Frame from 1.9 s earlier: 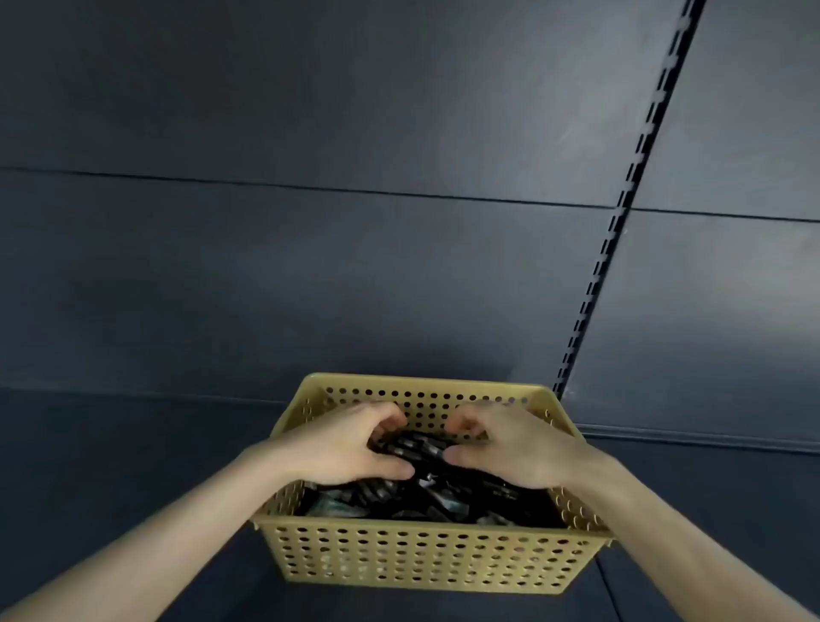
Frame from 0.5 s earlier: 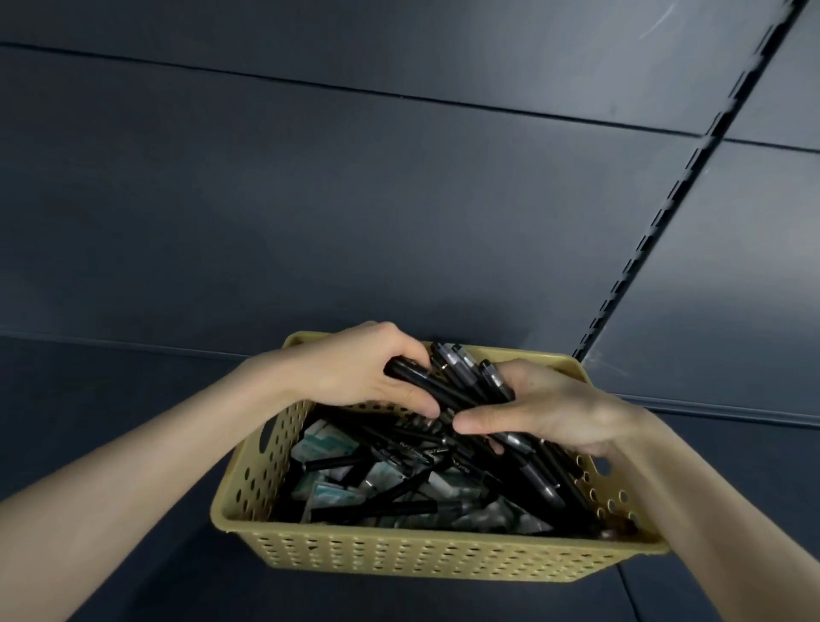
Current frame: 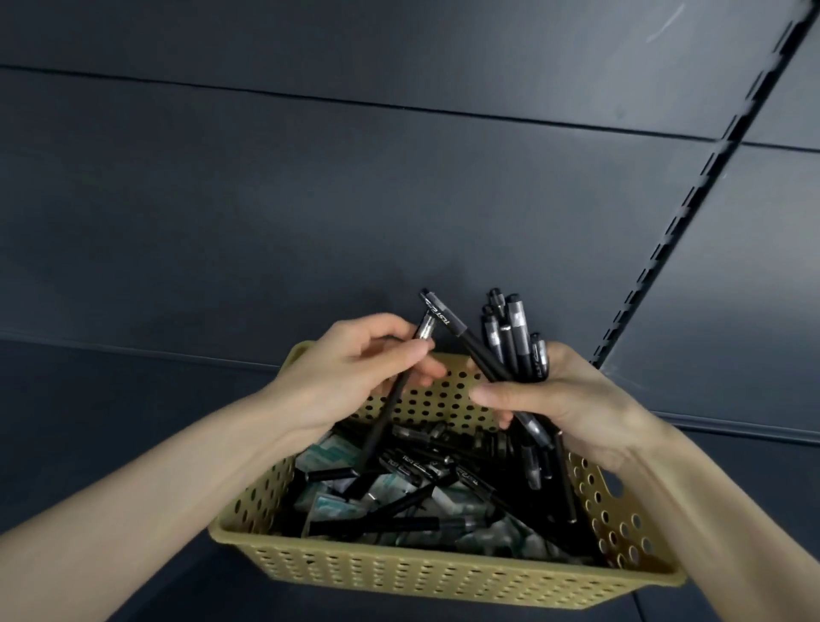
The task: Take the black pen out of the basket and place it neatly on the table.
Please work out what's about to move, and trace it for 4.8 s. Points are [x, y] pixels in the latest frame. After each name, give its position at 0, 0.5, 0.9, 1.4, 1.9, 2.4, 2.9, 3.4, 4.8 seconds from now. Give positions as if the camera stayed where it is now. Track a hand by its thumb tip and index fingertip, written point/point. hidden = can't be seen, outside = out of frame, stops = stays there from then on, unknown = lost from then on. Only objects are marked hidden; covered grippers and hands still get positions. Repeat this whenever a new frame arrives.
bunch of black pens: [519, 378] [477, 407] [512, 359] [520, 344] [535, 385] [532, 389] [571, 346] [565, 326] [471, 367]
left hand: [426, 351]/[433, 358] [482, 324]/[475, 285] [475, 349]/[470, 321] [462, 444]/[472, 413] [423, 463]/[421, 432] [432, 456]/[417, 442] [430, 375]/[411, 369] [471, 376]/[481, 381] [526, 307]/[508, 277]
right hand: [473, 401]/[476, 392] [439, 444]/[445, 428] [467, 362]/[469, 360] [467, 337]/[479, 337] [488, 397]/[503, 398] [489, 398]/[500, 411] [518, 348]/[523, 346] [506, 320]/[507, 316] [430, 365]/[423, 364]

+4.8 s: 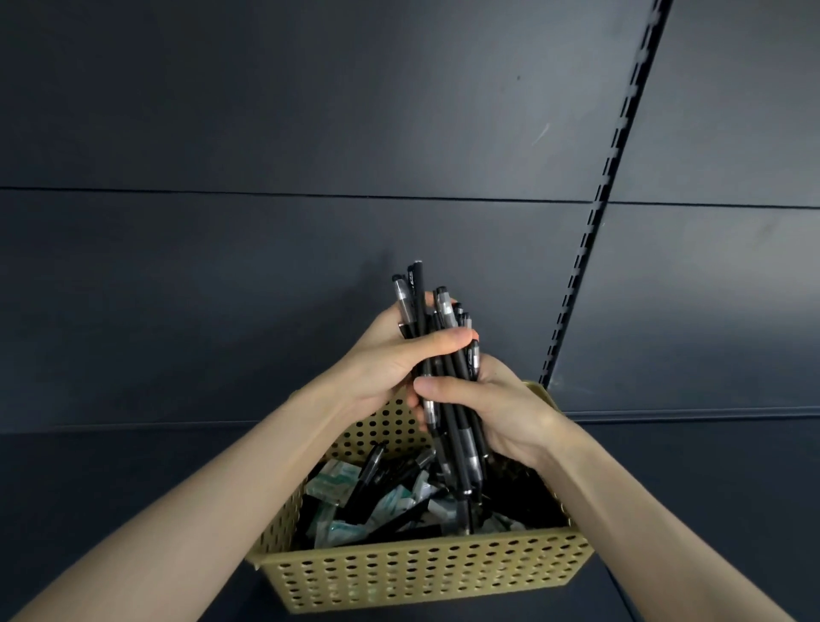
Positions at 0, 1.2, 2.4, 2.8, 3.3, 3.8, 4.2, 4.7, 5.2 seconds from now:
bunch of black pens: [445, 385] outside outside outside outside outside outside outside hidden
left hand: [478, 333]/[462, 313] outside outside outside outside outside outside outside outside/[683, 590]
right hand: [414, 387]/[408, 388] outside outside outside outside outside outside outside [776, 562]/[732, 527]

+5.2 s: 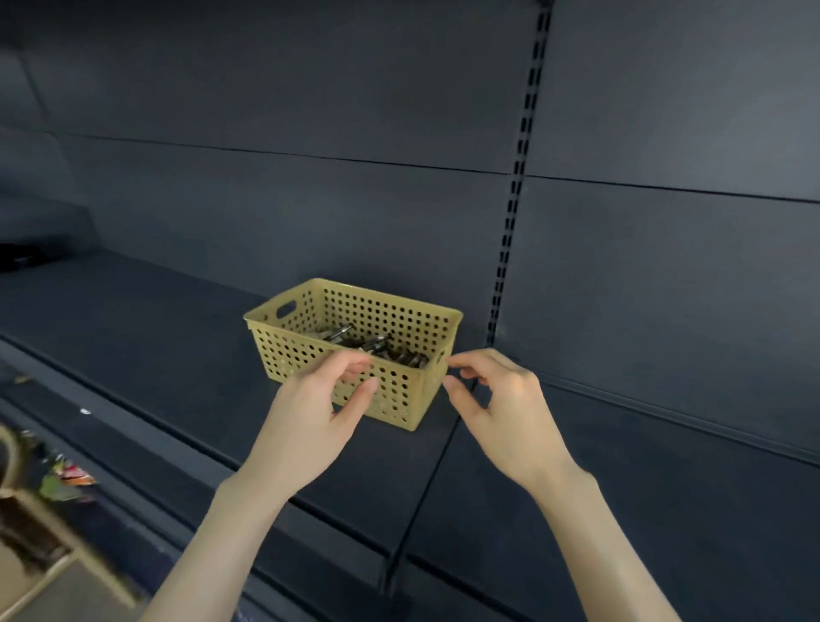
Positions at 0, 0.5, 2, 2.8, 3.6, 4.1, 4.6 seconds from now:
bunch of black pens: hidden hidden [375, 343] [365, 335] [345, 275] [338, 277] [347, 283]
left hand: [377, 382]/[376, 359] [342, 314]/[346, 301] [362, 355]/[356, 347] [364, 339]/[370, 339] [365, 255]/[366, 259] [359, 262]/[366, 259] [371, 289]/[381, 280]
right hand: [446, 377]/[442, 361] [370, 309]/[375, 299] [367, 356]/[416, 332] [368, 353]/[376, 348] [360, 278]/[354, 288] [369, 239]/[357, 248] [347, 236]/[366, 222]

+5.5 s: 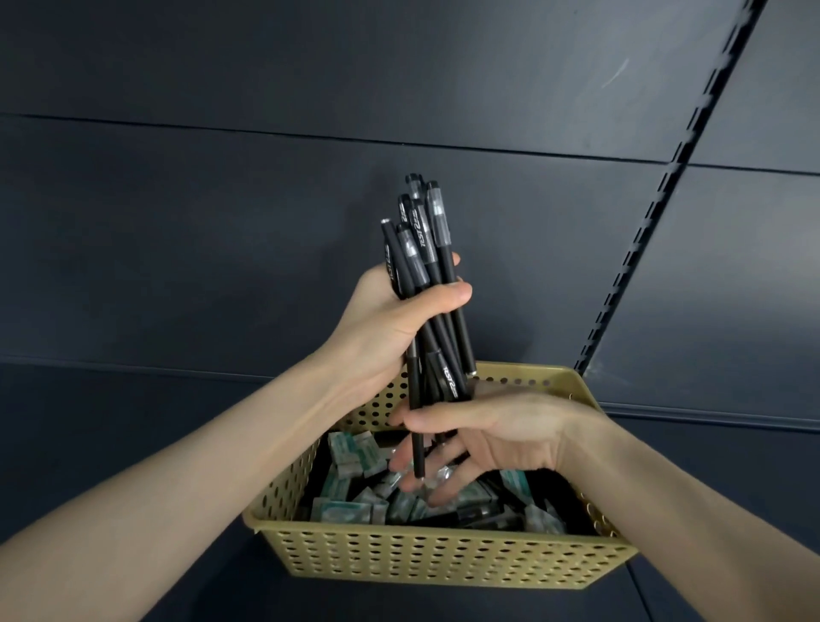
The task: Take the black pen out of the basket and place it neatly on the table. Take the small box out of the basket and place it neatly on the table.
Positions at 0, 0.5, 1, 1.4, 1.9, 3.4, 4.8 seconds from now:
bunch of black pens: [429, 314] [429, 305] [446, 304] [568, 317] outside outside outside
left hand: [467, 289]/[466, 263] [473, 311]/[459, 265] [502, 305]/[497, 276] [755, 281]/[728, 270] outside outside outside
right hand: [401, 426]/[382, 429] [409, 405]/[406, 386] [415, 362]/[414, 365] [648, 393]/[612, 406] outside outside outside

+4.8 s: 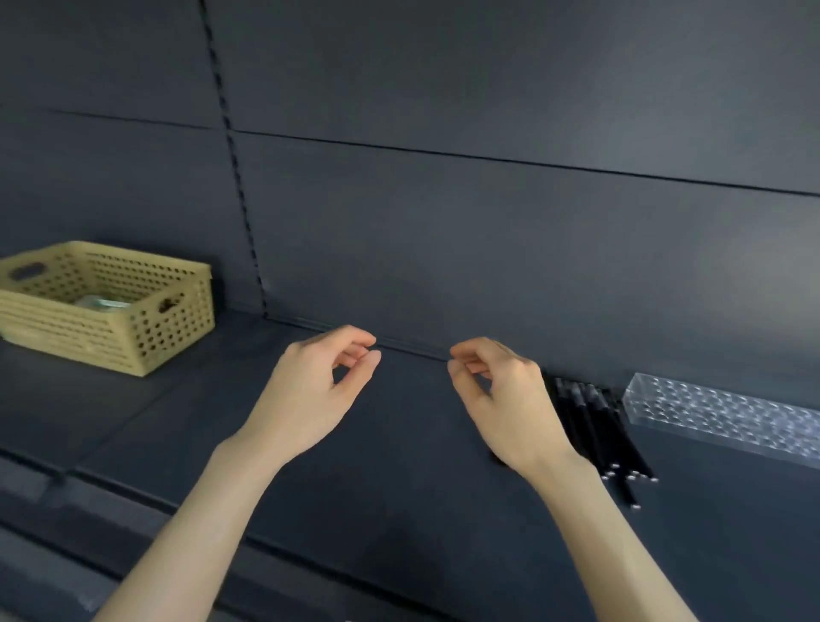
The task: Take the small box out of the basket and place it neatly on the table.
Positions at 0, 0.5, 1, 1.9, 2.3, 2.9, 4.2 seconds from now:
left hand: [377, 355]/[380, 346] [51, 371]/[65, 362] [46, 270]/[60, 263] [104, 304]/[115, 310] [93, 317]/[133, 308] [88, 318]/[123, 312] [96, 308]/[132, 303]
right hand: [452, 361]/[448, 355] [116, 358]/[130, 347] [96, 265]/[104, 263] [88, 312]/[113, 307] [91, 310]/[102, 306] [94, 314]/[112, 314] [100, 298]/[120, 296]

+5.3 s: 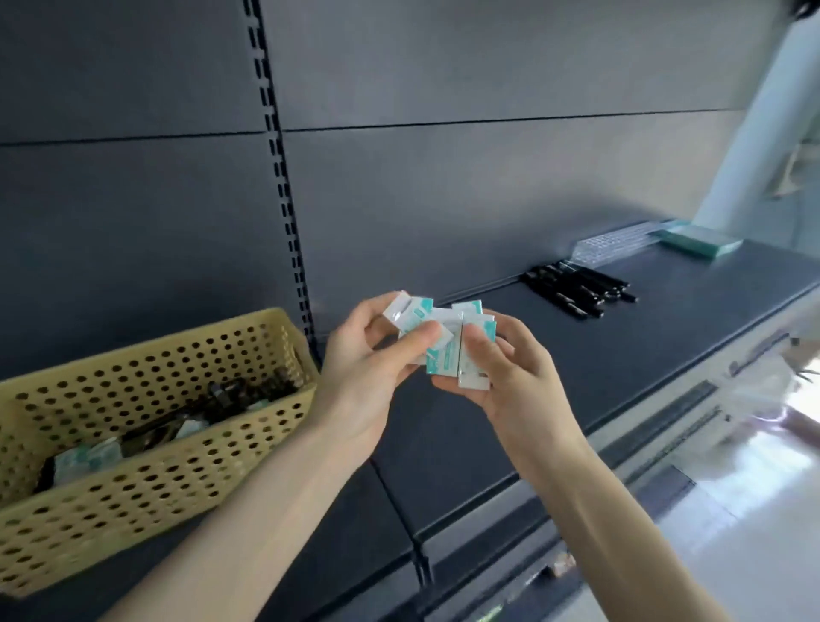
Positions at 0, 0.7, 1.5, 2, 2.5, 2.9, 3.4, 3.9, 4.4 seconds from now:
small white and teal boxes: [420, 327] outside outside outside [761, 246] [756, 246] [761, 250] [769, 246] hidden
small white and teal boxes: [474, 344] outside outside outside [776, 243] [767, 246] [768, 246] [771, 243] [799, 227]
left hand: [435, 327]/[421, 302] outside outside outside [763, 247]/[755, 249] [758, 245]/[749, 248] [758, 244]/[746, 253] [765, 242]/[753, 246] [800, 223]/[774, 222]
right hand: [469, 328]/[454, 318] outside outside outside [767, 236]/[765, 240] [756, 239]/[758, 246] [762, 241]/[755, 244] [764, 240]/[755, 242] [792, 216]/[776, 213]

